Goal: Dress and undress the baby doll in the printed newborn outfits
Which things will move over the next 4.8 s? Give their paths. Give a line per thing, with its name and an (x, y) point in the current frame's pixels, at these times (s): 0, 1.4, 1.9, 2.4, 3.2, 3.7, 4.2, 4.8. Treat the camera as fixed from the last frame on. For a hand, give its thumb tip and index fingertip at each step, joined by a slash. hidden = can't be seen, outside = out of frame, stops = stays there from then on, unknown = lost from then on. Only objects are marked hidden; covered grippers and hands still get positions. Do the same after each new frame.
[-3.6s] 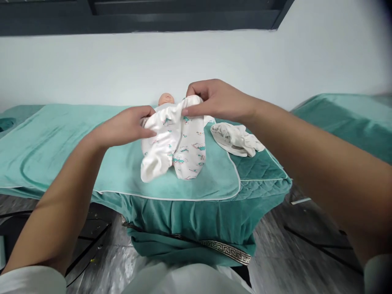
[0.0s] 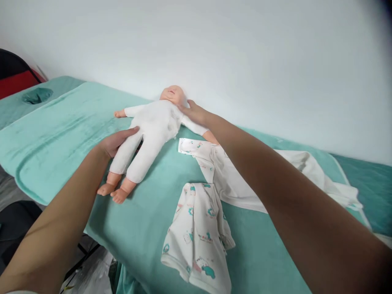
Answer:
white baby pants with teal print: (197, 233) hidden (96, 292) outside outside stops
white baby shirt with teal print: (239, 181) outside (106, 251) outside outside hidden hidden hidden
cream printed button-up baby shirt: outside outside outside outside outside outside outside (382, 274)
left hand: (138, 127)/(143, 140) outside (101, 235)/(81, 213) outside outside unknown
right hand: (175, 103)/(181, 105) outside/(334, 265) (207, 290)/(191, 242) outside/(230, 284) outside outside unknown

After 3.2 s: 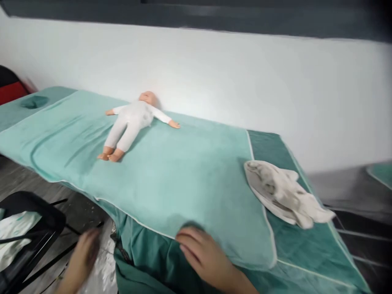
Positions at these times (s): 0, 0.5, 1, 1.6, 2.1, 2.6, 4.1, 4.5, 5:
cream printed button-up baby shirt: (271, 190) (271, 190) (271, 190) (250, 179) (229, 171) (227, 175) (224, 174) (218, 178) (214, 155)
cream printed baby pants: (300, 200) (300, 200) (300, 200) (307, 193) (253, 177) (267, 168) (278, 190) (293, 202) (293, 202)
right hand: (185, 243)/(177, 240) outside outside (267, 173)/(259, 169) (213, 176)/(217, 161) (256, 163)/(260, 163) (271, 187)/(287, 178) (249, 170)/(250, 145) (250, 139)/(254, 138)

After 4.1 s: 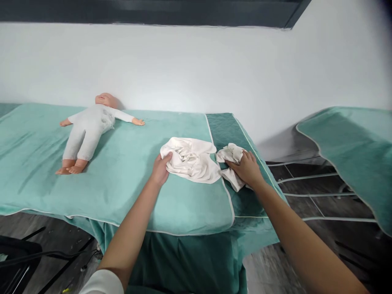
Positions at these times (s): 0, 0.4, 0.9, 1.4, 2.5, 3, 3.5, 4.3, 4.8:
cream printed button-up baby shirt: (189, 160) (178, 165) (166, 147) (170, 157) (169, 160) (168, 149) (168, 149) (165, 150) (168, 151)
cream printed baby pants: (233, 163) (242, 168) stops
left hand: (174, 153)/(174, 149) (177, 149)/(180, 150) (126, 121)/(132, 117) (120, 142)/(114, 138) (153, 147)/(150, 135) (160, 137)/(155, 131) (157, 166)/(158, 158) (122, 144)/(118, 137) (119, 141)/(116, 136)
right hand: (228, 161)/(238, 150) (191, 152)/(190, 130) (186, 126)/(192, 124) (222, 137)/(219, 140) (175, 148)/(181, 136) (175, 137)/(179, 130) (186, 167)/(184, 159) (198, 163)/(197, 163) (206, 150)/(210, 153)

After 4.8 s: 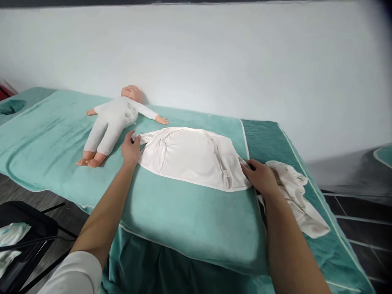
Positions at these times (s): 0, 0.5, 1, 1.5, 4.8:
baby doll with white cloth body: (118, 114) (118, 114) (118, 114) (118, 114) (198, 145)
cream printed button-up baby shirt: (190, 157) (191, 157) (191, 157) (186, 155) (174, 155)
left hand: (138, 137)/(135, 132) (131, 133)/(132, 128) (133, 138)/(136, 130) (148, 142)/(146, 136) (174, 146)/(177, 147)
right hand: (238, 164)/(241, 167) (267, 158)/(270, 153) (253, 162)/(250, 157) (212, 161)/(211, 151) (167, 135)/(168, 128)

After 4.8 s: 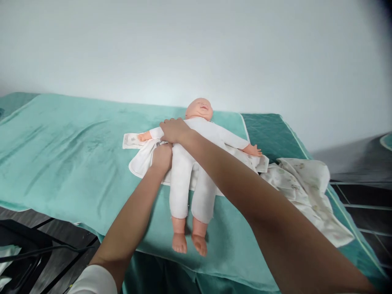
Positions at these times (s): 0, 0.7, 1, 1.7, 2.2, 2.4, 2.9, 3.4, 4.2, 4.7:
baby doll with white cloth body: (197, 147) (202, 149) (202, 149) (201, 149) (200, 147) (198, 148) (202, 146) (195, 147) (195, 147) (185, 145)
cream printed button-up baby shirt: (171, 159) (170, 163) (169, 163) (169, 163) (170, 163) (171, 161) (170, 159) (215, 172) (184, 149) (209, 163)
left hand: (171, 150)/(174, 151) (148, 139)/(150, 137) unknown
right hand: (162, 138)/(163, 130) (162, 134)/(169, 134) (164, 135)/(172, 135) (164, 136)/(172, 135) (161, 133)/(168, 131) (172, 126)/(175, 125) (223, 136)/(223, 134) (210, 143)/(212, 128) (209, 142)/(211, 133) (253, 142)/(248, 149)

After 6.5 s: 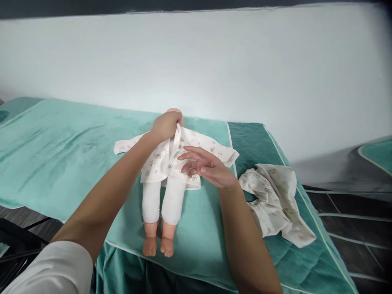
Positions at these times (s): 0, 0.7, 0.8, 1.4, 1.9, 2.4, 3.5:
baby doll with white cloth body: (168, 155) (167, 155) (167, 155) (167, 155) (167, 155) (171, 145) (174, 145)
cream printed button-up baby shirt: (170, 155) (166, 157) (166, 157) (171, 156) (171, 156) (172, 147) (173, 146)
left hand: (175, 127)/(178, 128) (143, 158)/(147, 149) (137, 158)/(140, 146) (115, 150)/(119, 142) (142, 154)/(146, 157) (155, 139)/(157, 142) (121, 142)/(116, 139)
right hand: (199, 170)/(185, 148) (182, 158)/(180, 146) (190, 153)/(188, 144) (222, 161)/(224, 157) (200, 155)/(199, 156) (188, 144)/(186, 141) (232, 146)/(249, 138)

